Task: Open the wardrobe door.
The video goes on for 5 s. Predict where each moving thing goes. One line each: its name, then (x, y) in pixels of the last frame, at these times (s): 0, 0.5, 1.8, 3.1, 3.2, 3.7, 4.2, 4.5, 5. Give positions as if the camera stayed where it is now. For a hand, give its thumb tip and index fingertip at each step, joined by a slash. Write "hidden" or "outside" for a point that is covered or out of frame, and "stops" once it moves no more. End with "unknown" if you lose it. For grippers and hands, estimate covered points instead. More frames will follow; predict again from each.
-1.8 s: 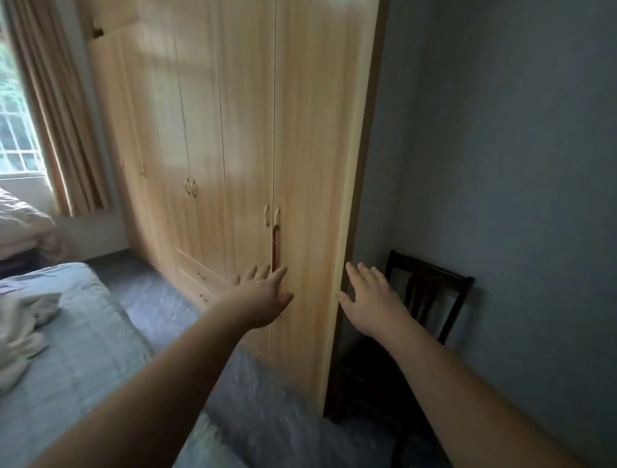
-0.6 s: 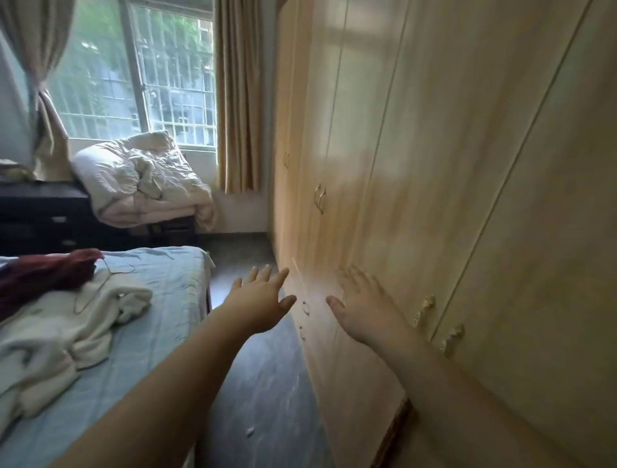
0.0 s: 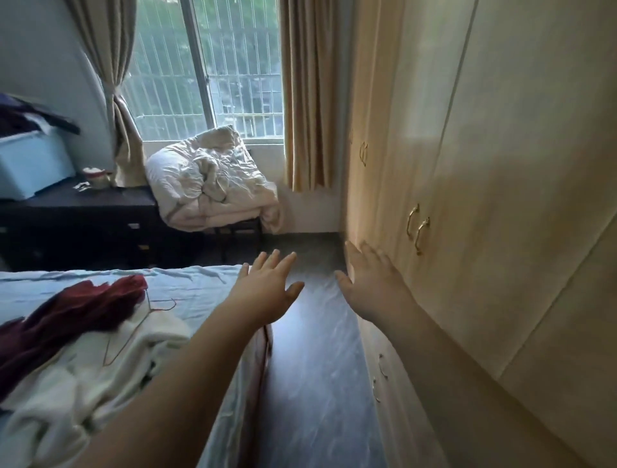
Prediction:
right wooden wardrobe door: (377, 154) (377, 154) (377, 154) (408, 157) (401, 162) (370, 178) (376, 183) (382, 190) (382, 190)
left hand: (301, 279)/(295, 249) (284, 201)/(277, 187) (325, 143)/(327, 136) (345, 154)/(354, 151) (339, 154)/(348, 150) (296, 158)/(305, 155) (292, 172)/(305, 167) (303, 165)/(315, 161) (344, 152)/(353, 149)
right hand: (336, 267)/(348, 238) (309, 194)/(315, 181) (333, 141)/(340, 136) (351, 154)/(358, 154) (344, 156)/(351, 156) (303, 167)/(308, 165) (277, 170)/(286, 168) (291, 163)/(302, 157) (339, 147)/(349, 140)

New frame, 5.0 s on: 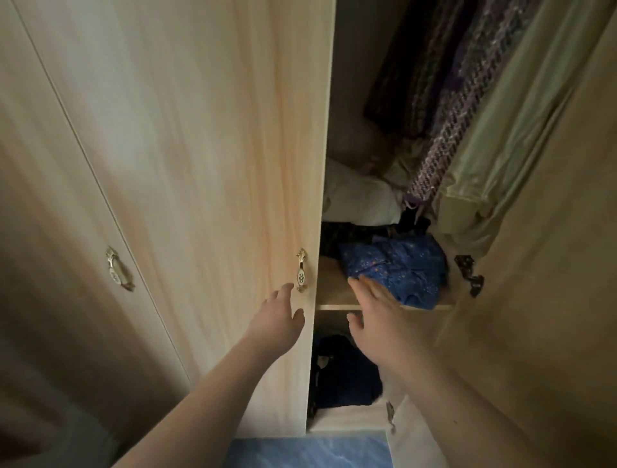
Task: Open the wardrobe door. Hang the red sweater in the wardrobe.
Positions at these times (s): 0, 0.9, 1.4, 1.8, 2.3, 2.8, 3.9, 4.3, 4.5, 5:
left wooden wardrobe door: (222, 203) (168, 250) outside outside outside hidden hidden hidden hidden hidden
left hand: (301, 308)/(293, 283) (255, 424)/(238, 371) outside outside unknown
right hand: (348, 309)/(351, 271) (242, 398)/(259, 322) outside outside unknown

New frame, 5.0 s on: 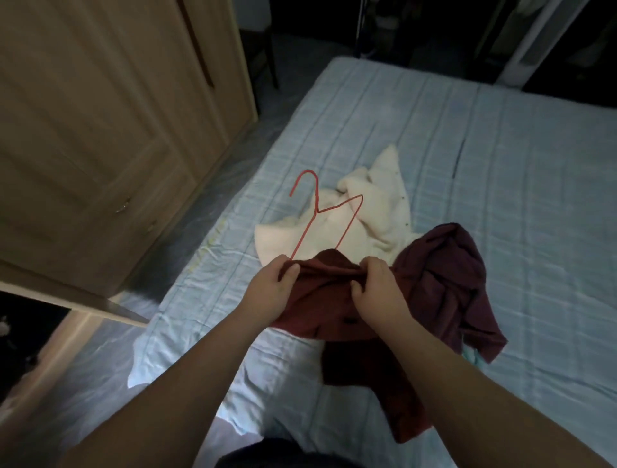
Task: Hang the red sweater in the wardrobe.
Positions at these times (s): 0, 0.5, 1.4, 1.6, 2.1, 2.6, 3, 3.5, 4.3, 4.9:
red patterned sweater on a red hanger: (342, 314) (325, 332) (215, 290) (222, 268) (260, 189) (306, 165) (306, 173) (269, 177) outside hidden
left hand: (296, 265)/(297, 273) (271, 258)/(262, 272) (75, 141)/(67, 164) (82, 104)/(82, 121) outside outside outside unknown
right hand: (354, 283)/(359, 267) (333, 296)/(327, 278) (302, 223)/(300, 222) (342, 180)/(333, 180) (538, 2)/outside outside outside outside outside unknown

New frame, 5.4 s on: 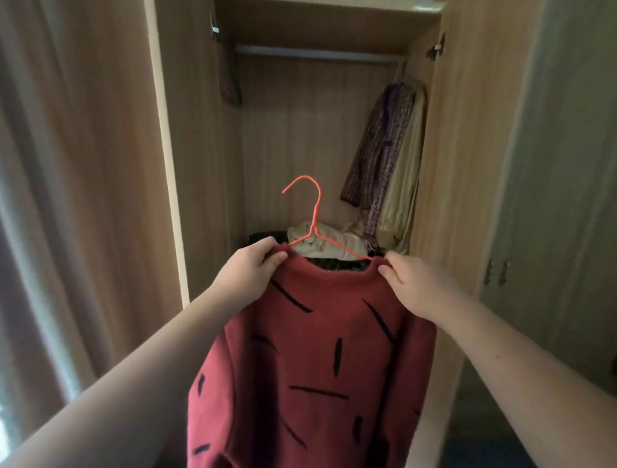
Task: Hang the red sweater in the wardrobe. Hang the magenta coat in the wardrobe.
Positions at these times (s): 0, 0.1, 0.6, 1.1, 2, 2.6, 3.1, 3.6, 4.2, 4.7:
red patterned sweater on a red hanger: (313, 367) (321, 355) (365, 254) (367, 197) (379, 128) (384, 129) (366, 143) (396, 195) hidden hidden
left hand: (282, 253)/(274, 260) (287, 246)/(276, 253) (338, 178)/(324, 184) (345, 144)/(340, 134) (376, 105)/(379, 90) (380, 109)/(382, 96) (391, 117)/(394, 100) (476, 230)/(494, 208) (602, 455)/outside outside
right hand: (379, 266)/(396, 277) (375, 256)/(390, 265) (412, 183)/(419, 188) (399, 141)/(403, 144) (398, 79)/(403, 84) (395, 84)/(401, 85) (405, 118)/(410, 105) (486, 243)/(507, 223) outside outside

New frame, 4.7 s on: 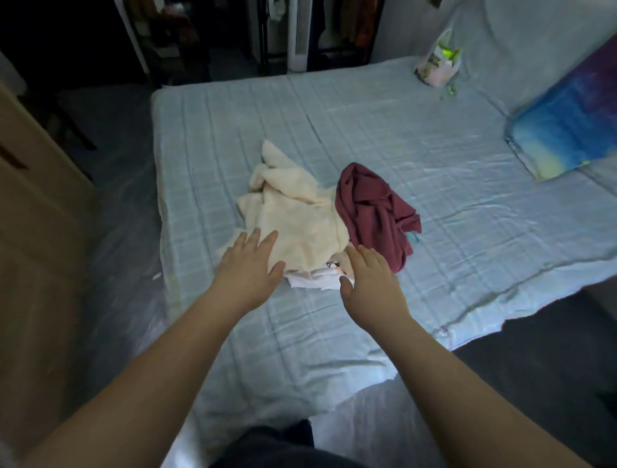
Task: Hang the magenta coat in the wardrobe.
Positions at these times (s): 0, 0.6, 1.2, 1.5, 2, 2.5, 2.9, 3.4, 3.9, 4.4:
magenta coat on a teal hanger: (374, 212) (374, 212) (374, 212) (374, 212) (373, 208) (366, 215) (365, 218) (383, 211) (423, 230) (448, 241)
left hand: (281, 261)/(271, 230) (322, 259)/(316, 241) (320, 258)/(314, 241) (333, 252)/(329, 235) (348, 237)/(343, 222) (389, 234)/(391, 224) (386, 239)/(384, 226) (391, 229)/(386, 211) (393, 208)/(387, 177) (406, 208)/(387, 176)
right hand: (346, 280)/(351, 248) (371, 257)/(365, 241) (347, 240)/(343, 233) (343, 239)/(346, 234) (370, 230)/(367, 221) (397, 231)/(395, 233) (394, 237)/(395, 242) (421, 212)/(419, 214) (447, 181)/(440, 180) (455, 133)/(442, 134)

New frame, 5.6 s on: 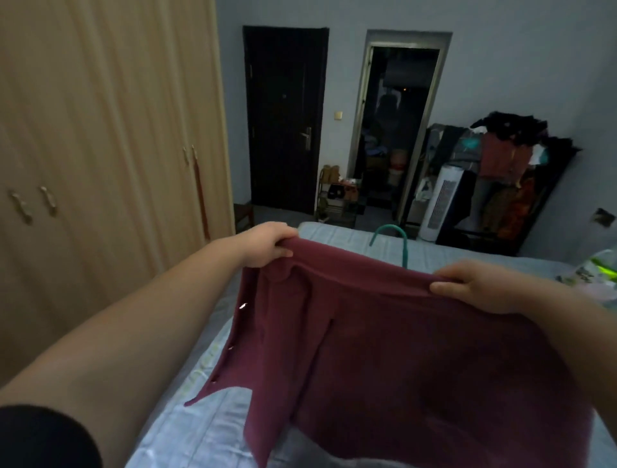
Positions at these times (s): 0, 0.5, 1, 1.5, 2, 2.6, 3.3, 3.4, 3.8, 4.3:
magenta coat on a teal hanger: (395, 362) (413, 325) (363, 320) (205, 333) outside hidden outside outside outside outside
left hand: (290, 254)/(295, 249) (367, 223)/(368, 221) (309, 235)/(311, 230) (111, 242)/(92, 236) unknown
right hand: (428, 284)/(423, 291) (446, 237)/(437, 233) (396, 224)/(388, 203) (199, 222)/(208, 217) outside outside outside outside outside unknown

